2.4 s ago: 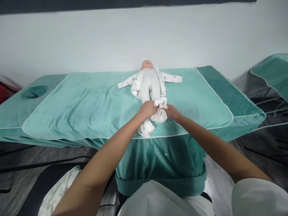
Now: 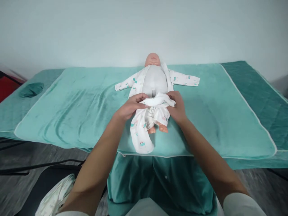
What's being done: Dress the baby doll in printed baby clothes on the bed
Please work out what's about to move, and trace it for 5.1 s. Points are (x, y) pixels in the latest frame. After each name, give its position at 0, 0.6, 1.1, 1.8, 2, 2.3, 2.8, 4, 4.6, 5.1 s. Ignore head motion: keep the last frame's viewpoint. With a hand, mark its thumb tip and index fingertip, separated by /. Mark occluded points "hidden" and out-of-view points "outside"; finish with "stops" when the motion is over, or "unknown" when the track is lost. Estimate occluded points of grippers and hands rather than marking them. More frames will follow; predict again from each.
white printed baby pants: (152, 116) (152, 113) (152, 113) (154, 112) (156, 109) (157, 109) (159, 119) (155, 129) (148, 122) (148, 127)
left hand: (150, 107)/(148, 101) (157, 104)/(154, 98) (151, 94)/(150, 95) (151, 97)/(151, 99) (150, 94)/(154, 97) (151, 95)/(157, 99) (155, 117)/(154, 122) (143, 130)/(144, 130) (136, 115)/(136, 115) (134, 129)/(134, 130)
right hand: (166, 102)/(166, 98) (153, 94)/(159, 94) (151, 102)/(150, 102) (154, 106)/(150, 102) (154, 101)/(150, 96) (154, 99)/(152, 95) (153, 114)/(152, 111) (152, 119)/(152, 120) (147, 120)/(151, 116) (150, 123)/(150, 118)

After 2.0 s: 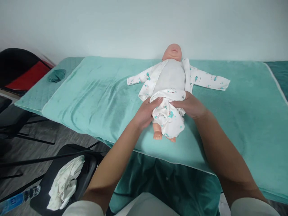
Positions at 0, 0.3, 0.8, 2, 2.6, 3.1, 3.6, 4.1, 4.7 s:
white printed baby pants: (168, 113) (170, 114) (170, 125) (163, 134) (157, 125) (156, 130) (158, 127) (159, 119) (159, 119)
left hand: (164, 96)/(168, 98) (166, 97)/(171, 101) (166, 125)/(164, 129) (149, 133)/(151, 132) (145, 115)/(144, 115) (141, 131)/(141, 131) (146, 123)/(147, 128) (142, 110)/(142, 115) (146, 112)/(142, 113)
right hand: (167, 105)/(163, 97) (168, 102)/(167, 96) (164, 118)/(163, 114) (161, 122)/(162, 124) (156, 124)/(161, 120) (159, 128)/(159, 121) (160, 121)/(163, 120) (162, 110)/(164, 110) (161, 111)/(161, 108)

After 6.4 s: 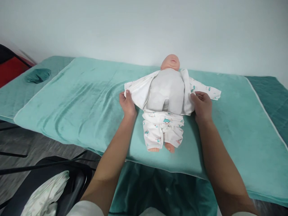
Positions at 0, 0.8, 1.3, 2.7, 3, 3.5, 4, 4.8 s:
white printed baby pants: (163, 128) (163, 128) (163, 128) (162, 127) (163, 119) (163, 115) (162, 117) (165, 113)
left hand: (127, 88)/(128, 95) (131, 97)/(128, 92) (150, 101)/(148, 102) (148, 109)/(144, 109) (150, 99)/(145, 100) (151, 91)/(147, 92) (152, 93)/(152, 89) (154, 85)/(153, 89)
right hand: (191, 95)/(195, 93) (187, 97)/(187, 96) (187, 98)/(189, 97) (177, 116)/(182, 118) (182, 101)/(186, 103) (179, 89)/(184, 92) (180, 102)/(184, 101) (183, 90)/(186, 92)

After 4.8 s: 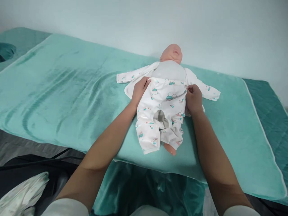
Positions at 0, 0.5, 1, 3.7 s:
left hand: (152, 79)/(151, 84) (150, 91)/(149, 90) (150, 93)/(150, 91) (157, 95)/(156, 89)
right hand: (183, 88)/(186, 90) (180, 95)/(184, 96) (180, 97)/(180, 98) (175, 94)/(173, 88)

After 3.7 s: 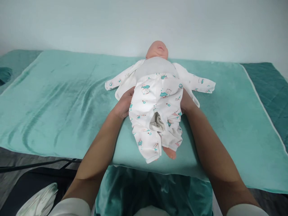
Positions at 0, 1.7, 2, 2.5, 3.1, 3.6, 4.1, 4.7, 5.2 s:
white printed baby pants: (157, 112) (156, 112) (156, 113) (154, 115) (155, 118) (156, 111) (156, 111) (159, 106) (157, 107)
right hand: (163, 93)/(162, 86) (167, 88)/(167, 86) (170, 89)/(169, 90) (174, 84)/(175, 82) (163, 90)/(169, 86) (162, 72)/(168, 73) (163, 70)/(167, 74) (168, 64)/(171, 67) (163, 64)/(169, 69)

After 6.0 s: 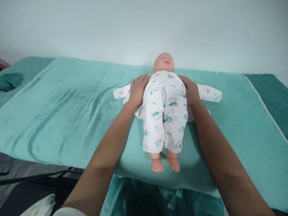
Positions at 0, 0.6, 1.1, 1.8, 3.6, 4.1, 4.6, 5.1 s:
left hand: (150, 85)/(153, 78) (149, 93)/(149, 88) (153, 92)/(153, 94) (156, 93)/(156, 94) unknown
right hand: (179, 83)/(173, 81) (176, 92)/(176, 95) (175, 92)/(174, 90) (178, 90)/(172, 90) (176, 87)/(172, 89) unknown

